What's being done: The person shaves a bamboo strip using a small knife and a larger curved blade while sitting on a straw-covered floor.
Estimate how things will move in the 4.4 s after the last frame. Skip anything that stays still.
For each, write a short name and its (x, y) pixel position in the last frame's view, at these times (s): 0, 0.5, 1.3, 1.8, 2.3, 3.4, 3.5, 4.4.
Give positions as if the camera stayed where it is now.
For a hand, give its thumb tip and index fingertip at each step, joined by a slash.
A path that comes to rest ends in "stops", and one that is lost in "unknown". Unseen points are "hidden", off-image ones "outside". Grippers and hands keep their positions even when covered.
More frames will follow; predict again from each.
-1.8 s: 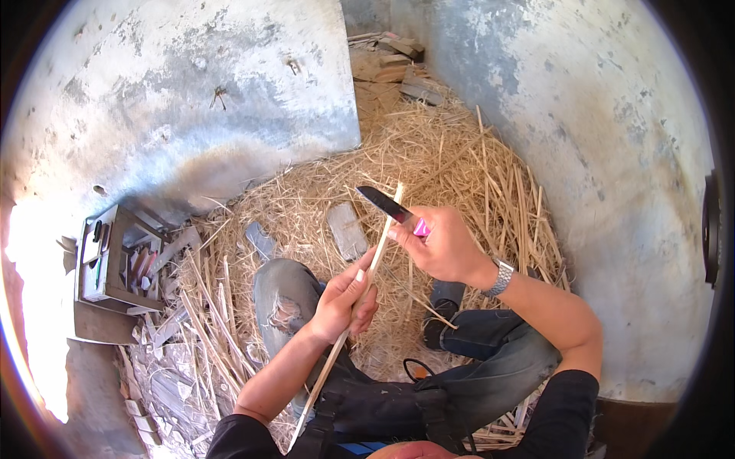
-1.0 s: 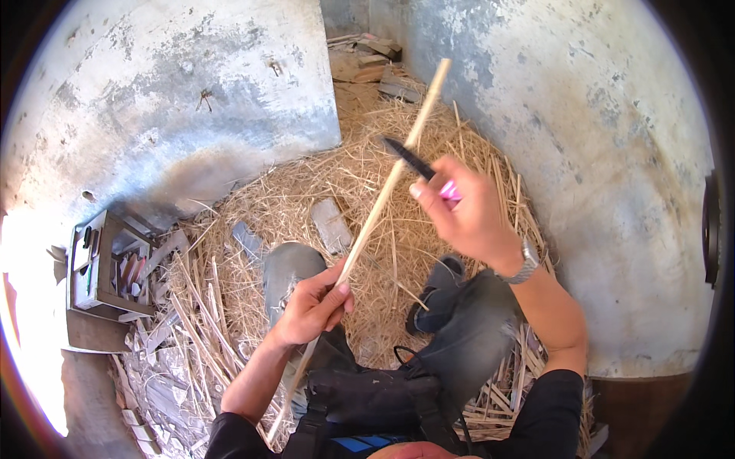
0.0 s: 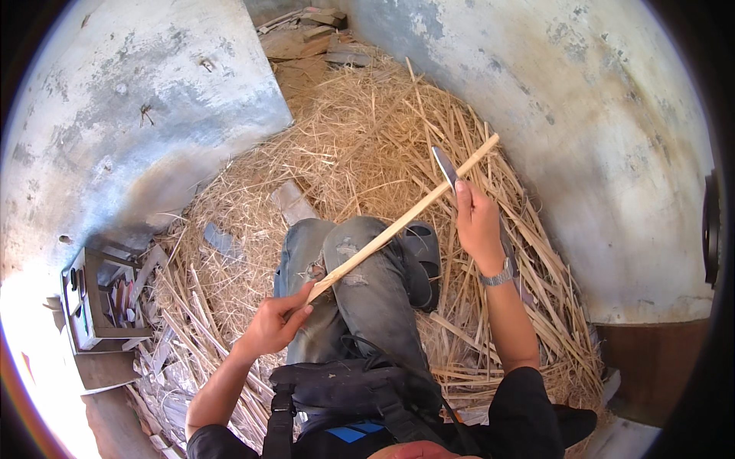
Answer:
small pink-handled knife: (451, 179) (468, 164) (430, 202) (391, 248) (396, 244) (392, 233) (395, 235) (408, 224)
left hand: (309, 310)/(312, 285) (314, 307)/(315, 282) (318, 304)/(317, 285) (321, 300)/(319, 283) (326, 306)/(325, 285) (306, 323)/(310, 300) (308, 322)/(312, 299) (308, 322)/(319, 292)
right hand: (462, 184)/(461, 200) (472, 172)/(468, 186) (434, 214)/(429, 233) (396, 253)/(399, 272) (404, 250)/(408, 275) (396, 241)/(395, 253) (399, 241)/(399, 255) (402, 237)/(408, 236)

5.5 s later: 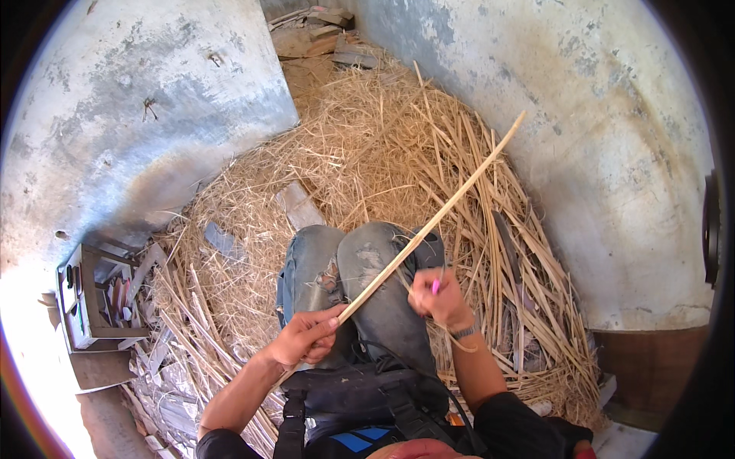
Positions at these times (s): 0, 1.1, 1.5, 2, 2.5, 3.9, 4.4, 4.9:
long bamboo strip: (400, 259) (391, 261) (391, 256) (389, 258) (384, 252) (390, 252) stops
small pink-handled knife: (440, 278) (504, 164) (416, 233) (491, 169) (449, 179) (492, 176) (516, 152) (513, 136)
left hand: (335, 324)/(350, 308) (309, 335)/(314, 316) (319, 337)/(323, 317) (310, 335)/(325, 321) (306, 332)/(327, 328) (315, 332)/(320, 308) (312, 331)/(317, 307) (308, 327)/(314, 305)
right hand: (413, 291)/(419, 299) (509, 172)/(502, 182) (421, 238)/(418, 247) (496, 178)/(489, 185) (456, 183)/(456, 199) (493, 185)/(489, 205) (509, 165)/(504, 185) (510, 153)/(506, 171)

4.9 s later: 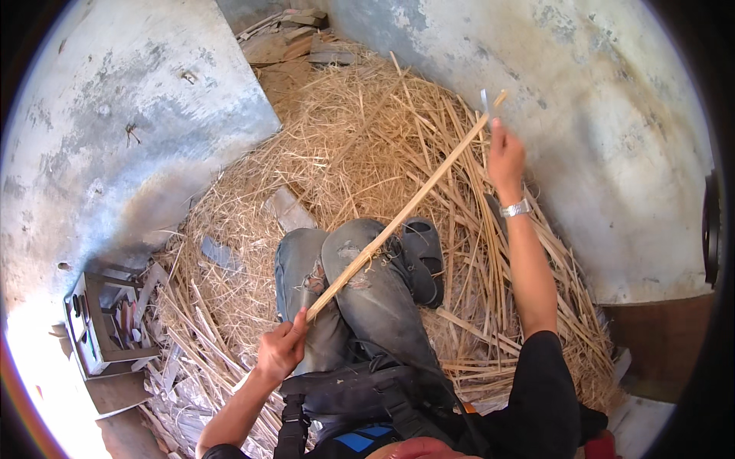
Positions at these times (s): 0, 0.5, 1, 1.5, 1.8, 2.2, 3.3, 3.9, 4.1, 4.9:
small pink-handled knife: (488, 115) (463, 144) (410, 187) (425, 180) (382, 243) (448, 169) (388, 237) (424, 194) (455, 181) (375, 271)
left hand: (303, 332)/(305, 309) (302, 334)/(304, 310) (306, 334)/(306, 307) (313, 329)/(313, 301) (317, 327)/(318, 299) (310, 327)/(323, 298) (299, 330)/(317, 303) (301, 329)/(318, 300) (305, 325)/(322, 297) (317, 318)/(323, 290)
right hand: (487, 133)/(486, 152) (464, 158)/(462, 177) (420, 197)/(421, 214) (430, 195)/(429, 213) (391, 236)/(400, 249) (454, 182)/(451, 191) (400, 235)/(401, 242) (431, 210)/(431, 228) (455, 198)/(455, 224) (374, 269)/(380, 265)

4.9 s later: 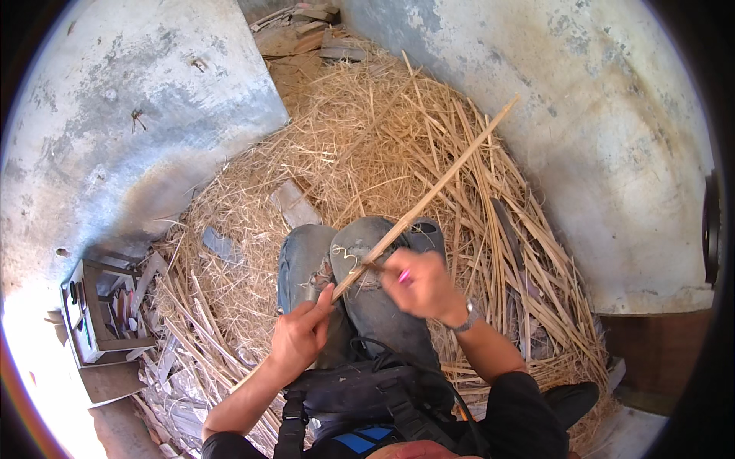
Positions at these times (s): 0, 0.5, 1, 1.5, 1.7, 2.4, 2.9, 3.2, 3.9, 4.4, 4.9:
long bamboo strip: (382, 244) (87, 258) (294, 230) (361, 243) (368, 238) (393, 253) (391, 249) (392, 247) (391, 244) stops
small pink-handled knife: (387, 270) (431, 237) (408, 200) (475, 170) (486, 158) (409, 254) (455, 191) (390, 258) (381, 271) (396, 258) (380, 261)
left hand: (324, 314)/(331, 286) (83, 250)/(81, 232) (290, 222)/(303, 205) (331, 314)/(317, 273) (285, 293)/(275, 271) (346, 307)/(353, 296) (343, 315)/(343, 301) (342, 317)/(343, 300) (338, 318)/(341, 299) (339, 312)/(342, 290) (344, 312)/(349, 294)
right hand: (386, 268)/(392, 264) (407, 254)/(408, 255) (390, 217)/(392, 195) (446, 176)/(443, 167) (464, 161)/(459, 152) (416, 263)/(428, 271) (443, 212)/(455, 230) (392, 276)/(416, 273) (395, 272)/(419, 281) (392, 270)/(419, 267) (381, 277)/(405, 278)

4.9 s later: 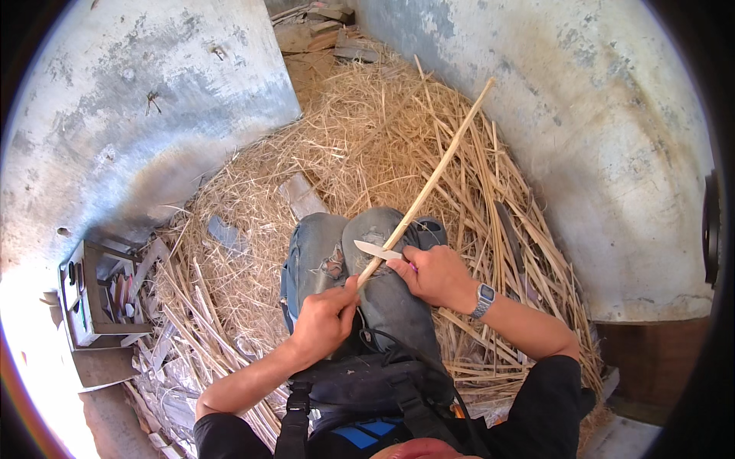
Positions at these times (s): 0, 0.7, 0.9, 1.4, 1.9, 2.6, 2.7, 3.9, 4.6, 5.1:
long bamboo strip: (399, 232) (404, 228) (408, 228) (408, 228) (404, 222) (407, 224) (408, 222) (352, 184) (178, 202) (220, 93)
small pink-handled knife: (387, 255) (403, 252) (389, 258) (389, 266) (412, 206) (505, 138) (450, 177) (448, 288) hidden hidden
large curved blade: (512, 239) (512, 239) (512, 239) (512, 239) (512, 239) (512, 239) (511, 238) (507, 235) (528, 184) (549, 108)
left hand: (353, 299)/(359, 280) (354, 301)/(362, 278) (356, 302)/(366, 276) (352, 305)/(364, 276) (356, 299)/(366, 270) (343, 309)/(353, 282) (346, 307)/(356, 279) (265, 303)/(258, 288) (171, 208)/(167, 202) (256, 67)/(237, 20)
right hand: (392, 264)/(413, 268) (413, 257)/(429, 264) (399, 263)/(420, 270) (405, 257)/(425, 263) (418, 222)/(437, 235) (503, 144)/(506, 168) (466, 180)/(472, 201) (514, 268)/(529, 263) (513, 275)/(518, 279) (564, 172)/(551, 174)

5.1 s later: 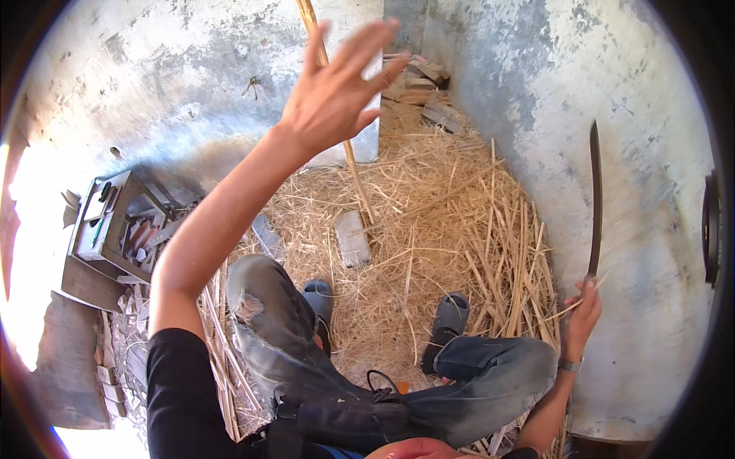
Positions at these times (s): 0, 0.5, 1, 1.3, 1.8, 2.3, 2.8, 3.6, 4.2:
long bamboo strip: (339, 115) (352, 112) (342, 114) (344, 113) (368, 113) (352, 109) (360, 113) (376, 108) (366, 109)
large curved blade: (596, 224) (457, 177) (479, 117) (409, 174) (432, 155) (509, 144) (463, 144) (390, 241) (435, 198)
left hand: (375, 107)/(378, 59) (328, 36)/(351, 68) (307, 41)/(321, 73) (311, 44)/(323, 74) (337, 41)/(352, 70) (321, 45)/(335, 74) (330, 46)/(345, 76) (355, 43)/(364, 73) (339, 40)/(348, 70)
right hand: (592, 284)/(580, 284) (471, 210)/(448, 226) (477, 159)/(441, 179) (416, 201)/(403, 229) (442, 182)/(419, 212) (481, 192)/(455, 211) (442, 188)/(423, 213) (387, 255)/(382, 274) (406, 234)/(395, 247)

